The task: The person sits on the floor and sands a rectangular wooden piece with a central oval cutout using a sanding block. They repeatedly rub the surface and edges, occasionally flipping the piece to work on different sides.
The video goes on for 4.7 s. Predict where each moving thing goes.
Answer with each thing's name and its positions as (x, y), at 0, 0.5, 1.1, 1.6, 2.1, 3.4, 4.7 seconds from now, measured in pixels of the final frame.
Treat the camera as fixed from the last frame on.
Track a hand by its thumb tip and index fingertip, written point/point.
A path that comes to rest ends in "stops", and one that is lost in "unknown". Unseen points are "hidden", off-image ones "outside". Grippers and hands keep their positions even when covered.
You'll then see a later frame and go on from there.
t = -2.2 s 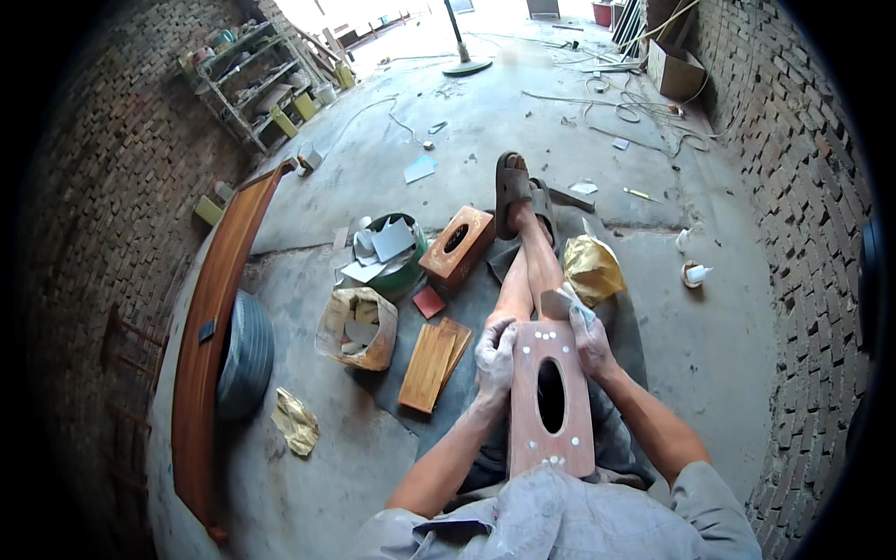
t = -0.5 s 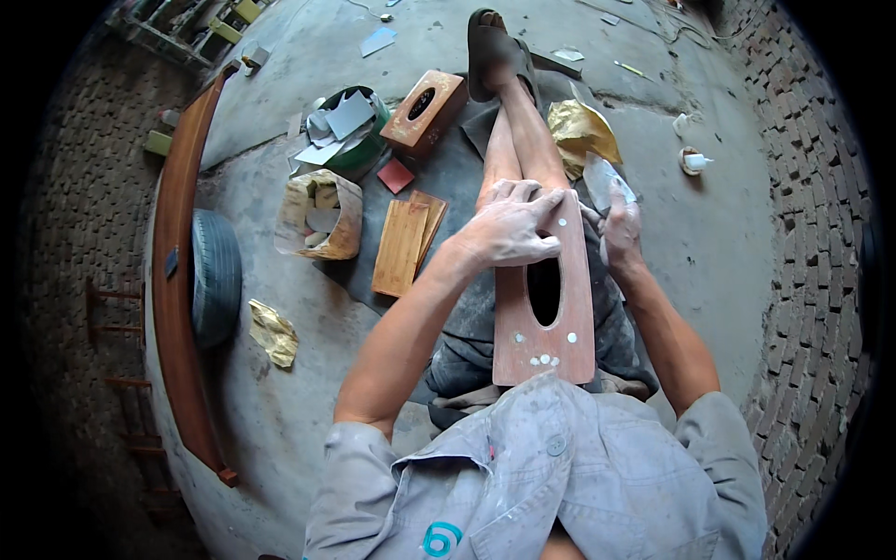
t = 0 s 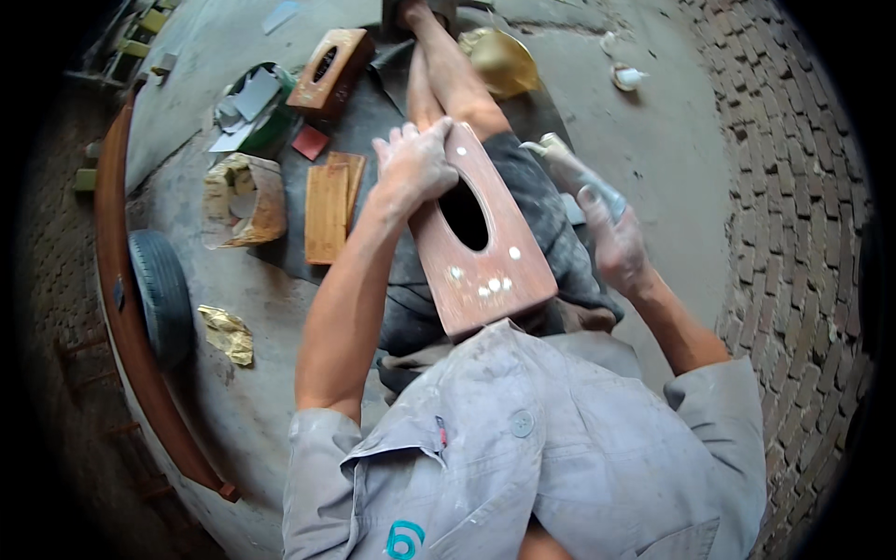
folded sandpaper sheet: (577, 174) (468, 284) (506, 289) (540, 286) (516, 286) (513, 278) (459, 290)
left hand: (437, 169)/(444, 119) (435, 163)/(440, 114) (433, 164)/(439, 112) (429, 166)/(437, 113) (430, 168)/(440, 111) (431, 171)/(440, 115) (401, 131)/(405, 132)
right hand: (579, 194)/(555, 166) (525, 326)/(489, 294) (539, 332)/(505, 300) (568, 342)/(541, 296) (531, 328)/(513, 283) (527, 322)/(510, 271) (486, 327)/(461, 284)

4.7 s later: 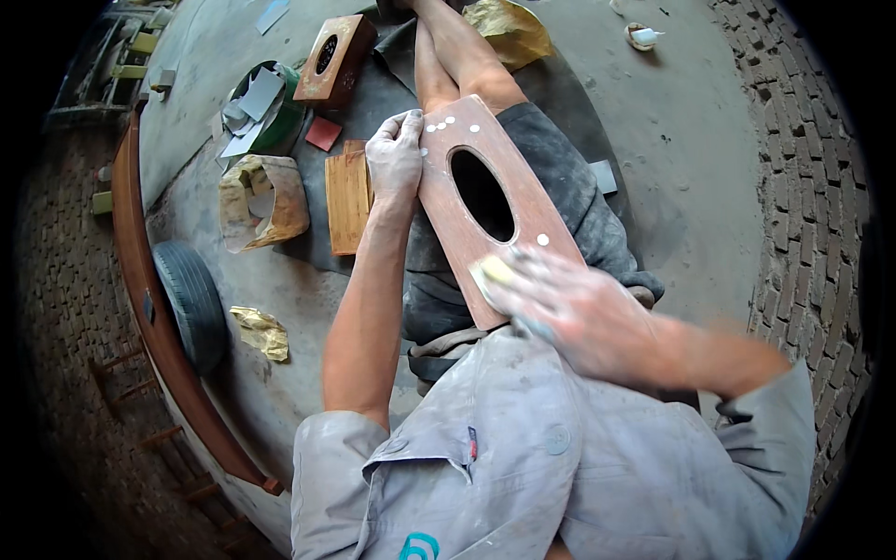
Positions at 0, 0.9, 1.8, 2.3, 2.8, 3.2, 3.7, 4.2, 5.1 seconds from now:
wooden tissue box with oval cutout and white inlays: (490, 207) (506, 220) (514, 204) (521, 201) (516, 206) (511, 208) (514, 215) (501, 192) (519, 219)
folded sandpaper sheet: (490, 277) (472, 168) (510, 188) (525, 204) (470, 132) (460, 121) (426, 118) (451, 255) (405, 142)
left hand: (414, 112)/(419, 112) (401, 115)/(418, 116) (418, 113)/(430, 115) (423, 115)/(433, 117) (412, 121)/(435, 118) (392, 132)/(442, 139) (395, 131)/(444, 135) (388, 129)/(442, 135) (385, 134)/(427, 121)
right hand: (521, 315)/(492, 271) (454, 143)/(449, 161) (542, 222)/(529, 221) (568, 210)/(566, 212) (526, 139)/(482, 138) (496, 165)/(456, 129) (455, 163)/(420, 138) (501, 259)/(450, 244) (448, 184)/(431, 184)

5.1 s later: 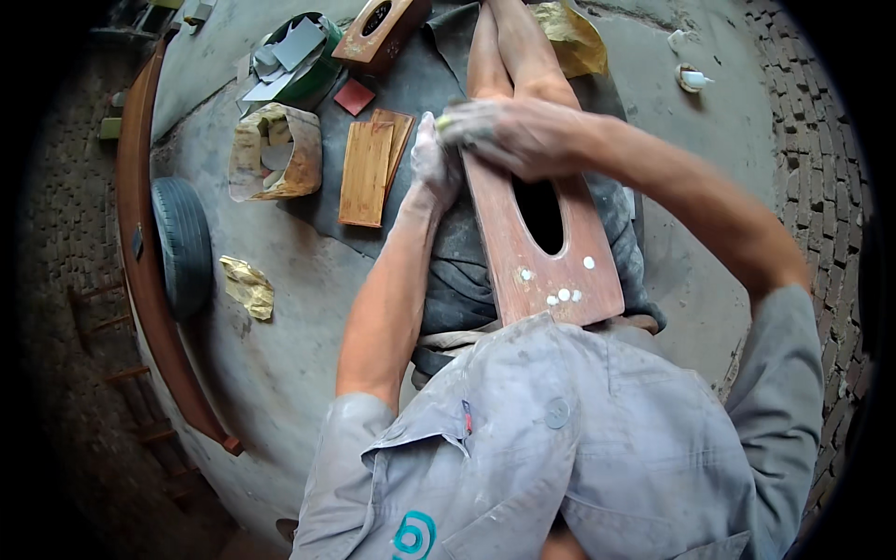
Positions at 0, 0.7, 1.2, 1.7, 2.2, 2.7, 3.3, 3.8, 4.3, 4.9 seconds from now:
wooden tissue box with oval cutout and white inlays: (540, 227) (529, 212) (525, 216) (516, 223) (519, 231) (525, 249) (515, 240) (520, 219) (512, 202) (535, 179)
folded sandpaper sheet: (454, 126) (556, 309) (581, 239) (573, 210) (457, 116) (471, 201) (484, 177) (564, 91) (598, 92) (614, 104)
left hand: (425, 112)/(471, 109) (475, 106)/(478, 111) (469, 113)/(481, 116) (461, 120)/(469, 128) (394, 112)/(466, 113) (401, 106)/(481, 119) (404, 114)/(475, 122) (460, 117)/(479, 121) (489, 70)/(508, 86) (636, 271)/(622, 175)
right hand: (488, 179)/(470, 174) (590, 350)/(557, 329) (607, 284)/(582, 249) (585, 242)/(566, 197) (473, 143)/(475, 144) (517, 223)/(475, 210) (534, 227)/(492, 199) (574, 97)/(541, 81) (614, 103)/(567, 95) (637, 104)/(593, 93)

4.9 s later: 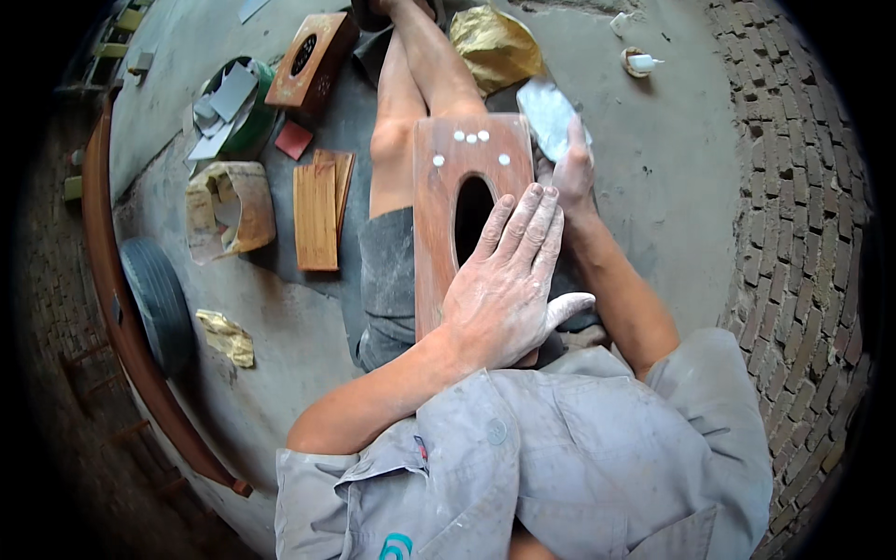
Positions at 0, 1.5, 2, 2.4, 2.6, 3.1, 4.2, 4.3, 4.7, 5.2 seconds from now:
wooden tissue box with oval cutout and white inlays: (469, 217) (449, 230) (455, 217) (431, 230) (427, 236) (439, 240) (453, 237) (453, 232) (453, 235) (455, 240)
folded sandpaper sheet: (549, 115) (443, 73) (335, 203) (485, 230) (452, 238) (484, 223) (456, 306) (455, 257) (428, 245) (429, 179)
left hand: (581, 300)/(557, 204) (511, 345)/(338, 308) (510, 326)/(342, 304) (490, 310)/(332, 292) (489, 311)/(329, 294) (509, 314)/(342, 291) (519, 327)/(361, 297) (520, 327)/(361, 298) (519, 327)/(361, 298) (510, 330)/(363, 302)
right hand: (574, 112)/(525, 106) (449, 75)/(441, 64) (364, 274)/(332, 214) (513, 290)/(461, 238) (516, 270)/(460, 246) (537, 280)/(488, 261) (515, 328)/(469, 311) (505, 323)/(461, 302) (478, 306)/(433, 278) (472, 240)/(433, 203)

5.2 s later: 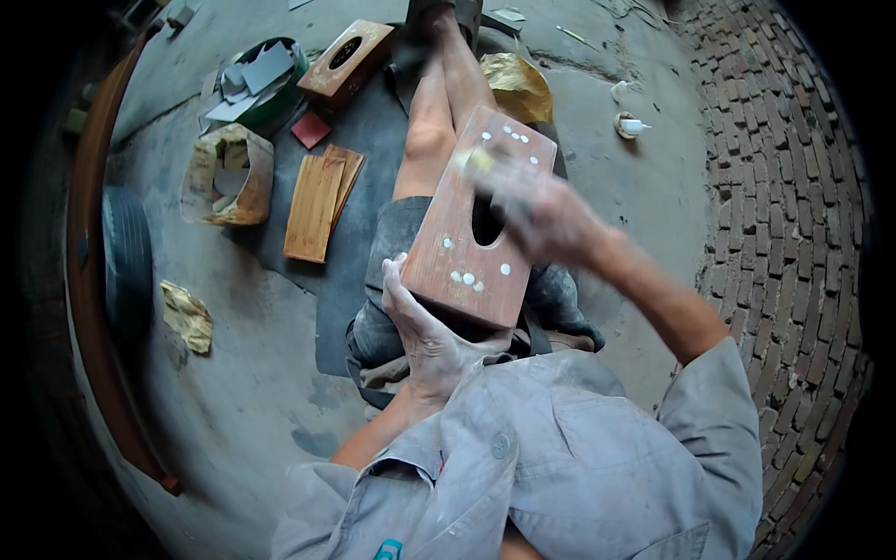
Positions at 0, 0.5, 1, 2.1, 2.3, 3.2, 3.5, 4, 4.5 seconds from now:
wooden tissue box with oval cutout and white inlays: (479, 224) (471, 218) (467, 226) (463, 230) stops
folded sandpaper sheet: (472, 164) (423, 211) (468, 149) (471, 150) (470, 151) (465, 148) (475, 125) (461, 132) (461, 127)
left hand: (507, 323)/(385, 261) (480, 307)/(363, 267) (477, 317)/(378, 265) (455, 315)/(360, 272) (449, 312)/(370, 277) (460, 322)/(373, 278) (466, 329)/(373, 280) (465, 322)/(354, 276) (444, 315)/(356, 281)
right hand: (496, 225)/(472, 184) (460, 259)/(434, 223) (482, 211)/(465, 173) (500, 180)/(479, 152) (497, 178)/(474, 149) (464, 198)/(461, 152) (462, 181)/(461, 145) (457, 171)/(458, 130) (458, 155)/(462, 119)

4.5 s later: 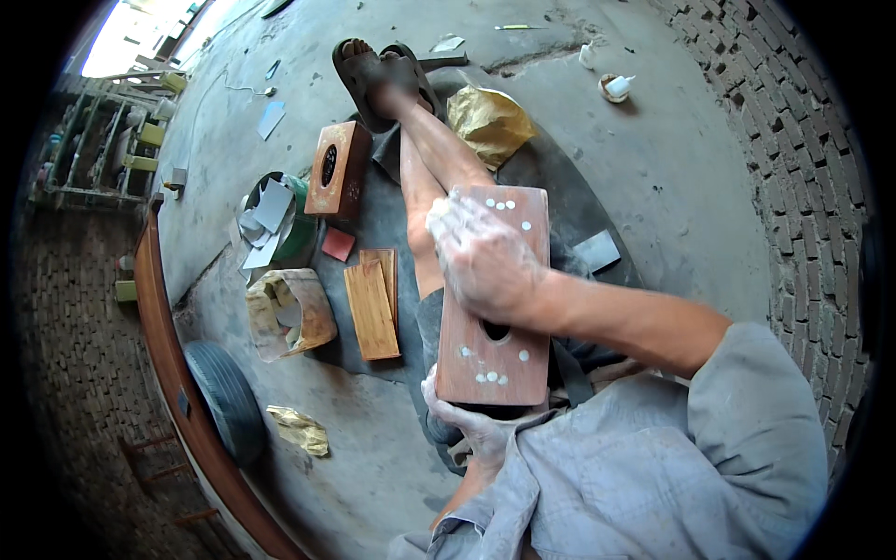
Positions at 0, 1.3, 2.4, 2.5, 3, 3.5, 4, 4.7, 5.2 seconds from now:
wooden tissue box with oval cutout and white inlays: (494, 301) (492, 301) (490, 302) (489, 302) (489, 300) (487, 297) (476, 299) (409, 307) (387, 313)
folded sandpaper sheet: (440, 214) (444, 199) (447, 213) (450, 212) (454, 207) (485, 204) (492, 316) (563, 238) (545, 215)
left hand: (505, 381)/(419, 377) (525, 384)/(421, 379) (521, 385)/(421, 379) (518, 384)/(419, 379) (512, 386)/(415, 381) (510, 384)/(414, 382) (537, 379)/(415, 364) (387, 408)/(355, 375) (394, 401)/(358, 381)
right hand: (449, 243)/(437, 205) (447, 243)/(440, 203) (454, 255)/(447, 216) (457, 249)/(450, 211) (460, 243)/(451, 204) (498, 239)/(486, 204) (538, 343)/(499, 319) (571, 232)/(577, 239) (548, 207)/(555, 201)

